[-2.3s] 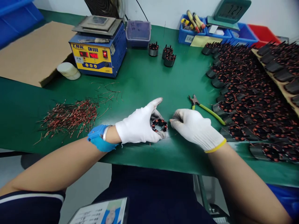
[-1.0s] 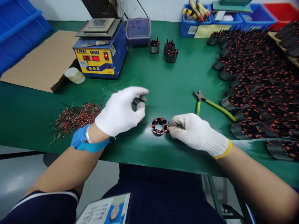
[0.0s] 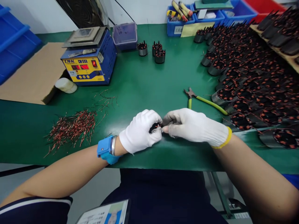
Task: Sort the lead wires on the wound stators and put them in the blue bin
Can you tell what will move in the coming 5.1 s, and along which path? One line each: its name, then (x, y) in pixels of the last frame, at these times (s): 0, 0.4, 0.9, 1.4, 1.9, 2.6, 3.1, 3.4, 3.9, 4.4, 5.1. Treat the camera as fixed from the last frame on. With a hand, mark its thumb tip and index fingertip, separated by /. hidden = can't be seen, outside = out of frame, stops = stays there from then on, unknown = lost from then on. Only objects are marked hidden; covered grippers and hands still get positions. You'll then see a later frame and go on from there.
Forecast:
copper-wound stator: (156, 128) (154, 127) (152, 126) (157, 112) (153, 130) (151, 128) (149, 128) (149, 124) (139, 120) (137, 115) (140, 110)
green-handled cutting pliers: (195, 100) (195, 100) (195, 100) (195, 100) (195, 100) (195, 100) (195, 100) (195, 100) (188, 99) (171, 102) (185, 105)
left hand: (157, 128)/(159, 126) (155, 130)/(159, 126) (158, 131)/(157, 105) (152, 117)/(155, 104) (128, 107)/(139, 114) (141, 100)/(150, 120) (162, 137)/(161, 137) (159, 127)/(153, 115) (146, 118)/(148, 118) (147, 116)/(144, 102) (147, 108)/(146, 108)
right hand: (164, 129)/(165, 130) (166, 131)/(169, 136) (161, 127)/(166, 134) (168, 116)/(173, 123) (166, 125)/(174, 133) (166, 127)/(173, 137) (161, 132)/(162, 137) (161, 120)/(164, 126) (176, 119)/(192, 116) (174, 119)/(181, 94) (183, 124)/(168, 104)

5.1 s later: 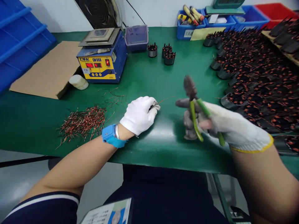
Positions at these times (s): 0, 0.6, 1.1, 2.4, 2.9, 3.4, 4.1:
copper-wound stator: (150, 110) (152, 110) (150, 110) hidden (220, 86) stops
copper-wound stator: (169, 58) (169, 58) (169, 58) (169, 58) (169, 57) (165, 115) (163, 128)
green-handled cutting pliers: (196, 106) (174, 122) (174, 123) (247, 72) (189, 107) (189, 108) (178, 104)
left hand: (156, 108)/(155, 108) (156, 109)/(155, 109) (156, 112)/(154, 109) (209, 127)/(195, 97) (178, 63)/(171, 54) (161, 120)/(165, 117) (173, 134)/(162, 103)
right hand: (195, 124)/(178, 104) (176, 133)/(168, 123) (174, 134)/(166, 124) (230, 79)/(246, 55) (188, 106)/(196, 101) (191, 96)/(188, 95) (177, 121)/(182, 124)

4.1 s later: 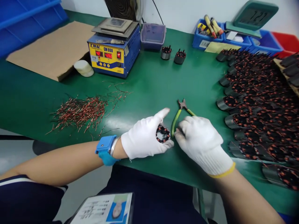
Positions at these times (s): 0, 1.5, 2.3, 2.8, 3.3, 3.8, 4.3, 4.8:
copper-wound stator: (163, 134) (159, 136) (155, 133) (156, 134) (157, 135) stops
left hand: (172, 143)/(166, 109) (160, 149)/(166, 104) (160, 149)/(159, 128) (165, 149)/(161, 129) (161, 141)/(161, 133) (162, 138)/(162, 135) (160, 139)/(162, 137) (158, 138)/(162, 135)
right hand: (178, 130)/(182, 134) (173, 143)/(164, 121) (168, 156)/(175, 114) (167, 140)/(165, 142) (172, 131)/(175, 135) (170, 137)/(168, 137) (171, 135)/(170, 120) (160, 140)/(166, 147)

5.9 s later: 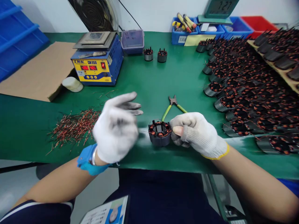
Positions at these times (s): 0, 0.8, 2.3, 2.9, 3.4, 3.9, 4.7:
copper-wound stator: (160, 133) (157, 128) (137, 117) (140, 116) (143, 116) (128, 125) (212, 99)
green-handled cutting pliers: (173, 106) (173, 106) (180, 106) (162, 127) (158, 127) (172, 115) (191, 100)
left hand: (137, 118)/(150, 119) (156, 132)/(157, 121) (144, 116)/(143, 120) (146, 115)/(145, 118) (145, 114)/(146, 118) (135, 134)/(130, 117) (167, 115)/(155, 95)
right hand: (171, 131)/(178, 140) (163, 128)/(168, 133) (184, 112)/(185, 100) (165, 142)/(156, 129) (160, 139)/(159, 133) unknown

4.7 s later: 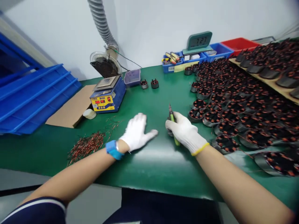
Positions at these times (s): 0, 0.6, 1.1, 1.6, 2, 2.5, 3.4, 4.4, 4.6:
copper-wound stator: (155, 84) (156, 85) (147, 140) (143, 145) (137, 143) (139, 144) (141, 143) (141, 148) (141, 148)
left hand: (157, 134)/(147, 117) (162, 88)/(156, 85) (135, 134)/(141, 128) (150, 159)/(143, 131) (138, 151)/(136, 119) (141, 151)/(141, 121) (147, 149)/(140, 121) (144, 158)/(143, 122) (145, 157)/(144, 123)
right hand: (168, 120)/(169, 116) (169, 125)/(174, 118) (170, 125)/(173, 113) (152, 135)/(146, 125) (154, 143)/(155, 136) (146, 143)/(153, 144) (149, 138)/(149, 138) (146, 146)/(145, 141) (144, 144)/(145, 142)

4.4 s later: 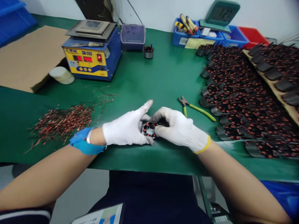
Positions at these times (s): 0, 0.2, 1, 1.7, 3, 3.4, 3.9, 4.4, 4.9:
left hand: (154, 142)/(151, 101) (154, 141)/(152, 102) (148, 138)/(150, 100) (139, 114)/(139, 115) (154, 133)/(156, 128) (150, 138)/(157, 133) (152, 137)/(156, 133) (152, 138)/(156, 131) (151, 136)/(155, 136)
right hand: (156, 129)/(153, 123) (154, 126)/(154, 124) (157, 133)/(155, 124) (159, 131)/(167, 136) (161, 133)/(159, 134) (164, 140)/(165, 143) (154, 139)/(160, 143) (158, 134)/(162, 143) (164, 141)/(164, 143)

